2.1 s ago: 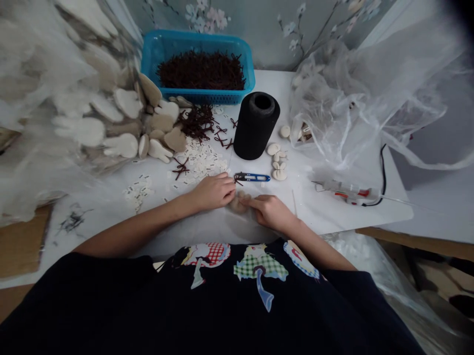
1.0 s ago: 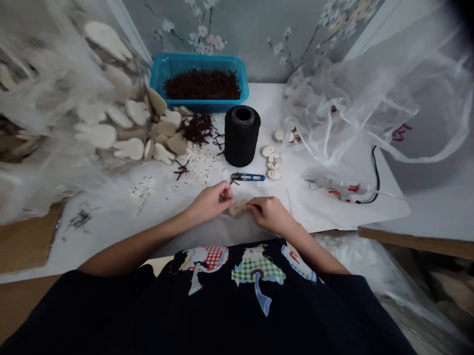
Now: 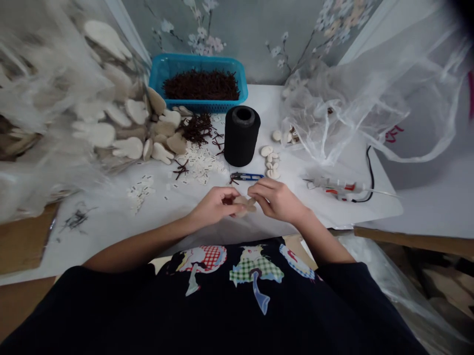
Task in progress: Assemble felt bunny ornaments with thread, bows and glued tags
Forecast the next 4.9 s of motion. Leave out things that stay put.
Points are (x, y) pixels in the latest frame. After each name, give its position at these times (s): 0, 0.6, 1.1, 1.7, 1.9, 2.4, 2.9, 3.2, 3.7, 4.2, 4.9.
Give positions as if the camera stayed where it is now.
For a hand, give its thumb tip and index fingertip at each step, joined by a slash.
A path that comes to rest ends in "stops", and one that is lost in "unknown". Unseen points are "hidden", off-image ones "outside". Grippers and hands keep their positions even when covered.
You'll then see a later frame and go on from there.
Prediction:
beige felt bunny: (244, 204) (233, 187) (239, 205) (241, 206) (240, 211) (222, 191) (233, 189) (238, 195) (242, 197) (242, 198) (239, 193)
white hot glue gun: (341, 189) (341, 189) (341, 189) (341, 189) (341, 189) (341, 189) (341, 189) (308, 195) (279, 198) (278, 198) (285, 201)
left hand: (249, 208)/(243, 206) (238, 188)/(229, 190) (241, 209)/(238, 204) (243, 209)/(240, 208) (233, 209)/(244, 213) (227, 193)/(223, 187) (234, 195)/(233, 193) (239, 198)/(229, 192) (243, 200)/(232, 191) (243, 201)/(234, 191) (237, 196)/(226, 186)
right hand: (254, 195)/(248, 200) (250, 201)/(244, 206) (250, 200)/(252, 209) (249, 197)/(246, 205) (249, 203)/(247, 211) (260, 201)/(261, 207) (326, 193)/(342, 192) (297, 196)/(302, 205) (277, 202)/(288, 215) (278, 203)/(288, 214) (283, 203)/(291, 215)

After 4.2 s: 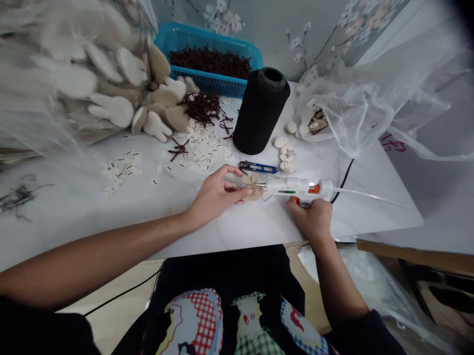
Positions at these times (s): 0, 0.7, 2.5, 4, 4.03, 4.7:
beige felt bunny: (253, 187) (248, 180) (225, 146) (115, 152) (125, 160) (169, 180)
white hot glue gun: (299, 188) (310, 191) (334, 186) (319, 198) stops
small white tag: hidden hidden hidden (162, 203) (162, 203) (174, 189)
left hand: (254, 190)/(241, 179) (247, 182)/(233, 171) (220, 149)/(203, 134) (120, 154)/(99, 141) (129, 158)/(107, 146) (172, 186)/(154, 172)
right hand: (293, 199)/(307, 212) (300, 198)/(310, 214) (324, 192)/(330, 203) (169, 198)/(172, 200) (171, 197)/(174, 199) (183, 187)/(185, 189)

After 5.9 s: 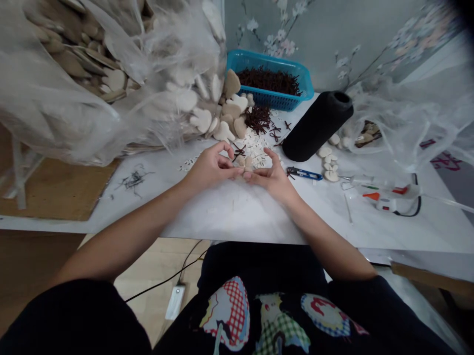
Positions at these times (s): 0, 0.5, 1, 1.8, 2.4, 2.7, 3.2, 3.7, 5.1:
beige felt bunny: (245, 167) (217, 136) (224, 144) (229, 170) (229, 206) (230, 206) (231, 205) (231, 206) (289, 160)
small white tag: (247, 174) (218, 134) (225, 146) (229, 175) (226, 212) (228, 212) (229, 212) (230, 211) (298, 161)
brown ribbon bow: (239, 151) (238, 152) (257, 182) (256, 182) (249, 184) (249, 185) (236, 202) (234, 205) (299, 156)
left hand: (245, 172)/(230, 160) (213, 132)/(193, 129) (219, 142)/(204, 135) (228, 168)/(219, 156) (230, 208)/(225, 188) (230, 207)/(225, 188) (230, 208)/(229, 190) (232, 206)/(230, 187) (307, 154)/(302, 151)
right hand: (245, 174)/(263, 149) (237, 153)/(234, 150) (256, 172)/(260, 175) (260, 176)/(249, 177) (252, 181)/(250, 182) (255, 180)/(250, 183) (240, 199)/(237, 200) (239, 200)/(236, 202) (470, 144)/(448, 158)

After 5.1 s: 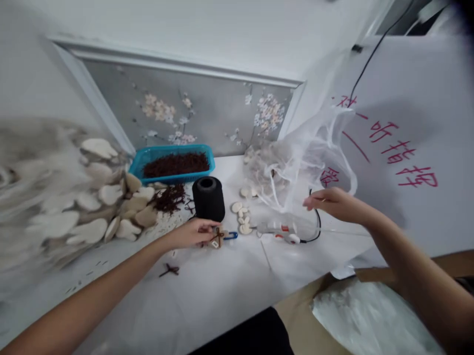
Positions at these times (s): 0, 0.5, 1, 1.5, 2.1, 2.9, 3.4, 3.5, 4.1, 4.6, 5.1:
beige felt bunny: (216, 239) (216, 208) (280, 193) stops
white hot glue gun: (281, 230) (281, 230) (281, 230) (281, 230) (281, 230) (244, 253) (243, 255) (243, 254) (243, 254) (255, 251) (247, 255)
small white tag: (215, 245) (217, 209) hidden hidden hidden hidden hidden hidden hidden hidden hidden
brown ribbon bow: (218, 236) (217, 204) hidden hidden (280, 193) stops
clear plastic bag of finished bunnies: (290, 170) (277, 154) (264, 140) (275, 156) stops
beige felt bunny: hidden hidden hidden (214, 215) (195, 245) (208, 262) (207, 264) (207, 264) (208, 262) (203, 253) (206, 257)
left hand: (218, 237)/(223, 227) (214, 208)/(221, 202) (255, 191)/(256, 188) (221, 211)/(223, 204) (196, 247)/(191, 244) (207, 267)/(203, 244) (206, 270)/(204, 245) (206, 269)/(204, 245) (206, 270)/(205, 244) (200, 258)/(197, 239) (206, 262)/(202, 241)

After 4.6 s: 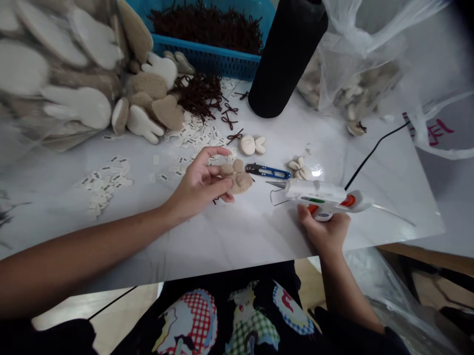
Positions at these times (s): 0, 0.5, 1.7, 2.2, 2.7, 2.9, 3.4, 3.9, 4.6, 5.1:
white hot glue gun: (327, 197) (308, 197) (310, 198) (350, 206) (339, 184) (340, 188) stops
beige felt bunny: (238, 177) (241, 183) (241, 183) (221, 176) (221, 202) (197, 182) (158, 169) (167, 171) (166, 170) (169, 169)
left hand: (237, 182)/(230, 156) (243, 189)/(236, 161) (241, 189)/(234, 159) (219, 185)/(211, 162) (217, 210)/(205, 184) (191, 188)/(179, 163) (146, 172)/(141, 156) (157, 177)/(149, 159) (157, 174)/(149, 155) (161, 174)/(150, 155)
right hand: (300, 205)/(309, 221) (293, 208)/(303, 222) (295, 208)/(305, 224) (329, 207)/(336, 208) (323, 188)/(330, 183) (335, 203)/(369, 187) (240, 190)/(236, 185) (234, 199)/(229, 204) (228, 199)/(224, 203) (247, 218)/(237, 213)

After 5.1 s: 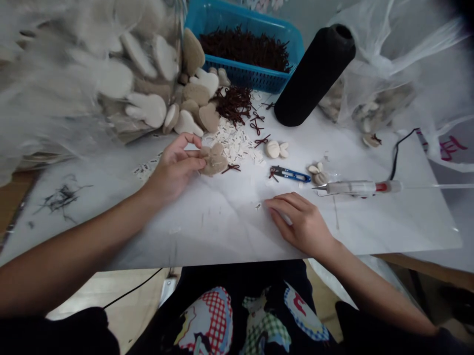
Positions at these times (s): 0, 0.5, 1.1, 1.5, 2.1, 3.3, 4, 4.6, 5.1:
brown ribbon bow: (232, 168) (232, 168) (232, 168) (232, 168) (232, 168) (232, 168) (232, 168) (235, 191) (237, 186)
beige felt bunny: (213, 160) (223, 171) (235, 199) (237, 199) (237, 200) (238, 201) (220, 236) (211, 229) (213, 210)
small white tag: (258, 205) (253, 205) (246, 205) (242, 208) (241, 207) (239, 205) (221, 246) (213, 237) (217, 217)
left hand: (208, 163)/(199, 147) (221, 176)/(209, 159) (234, 206)/(228, 182) (235, 206)/(229, 181) (236, 208)/(230, 181) (235, 206)/(230, 181) (223, 236)/(214, 212) (214, 229)/(204, 209) (215, 207)/(207, 198)
right hand: (273, 209)/(263, 204) (265, 205)/(261, 211) (248, 204)/(248, 205) (245, 205)/(243, 208) (245, 206)/(246, 207) (244, 234)/(243, 228) (241, 145)/(237, 144) (237, 190)/(242, 194) (241, 185)/(238, 188)

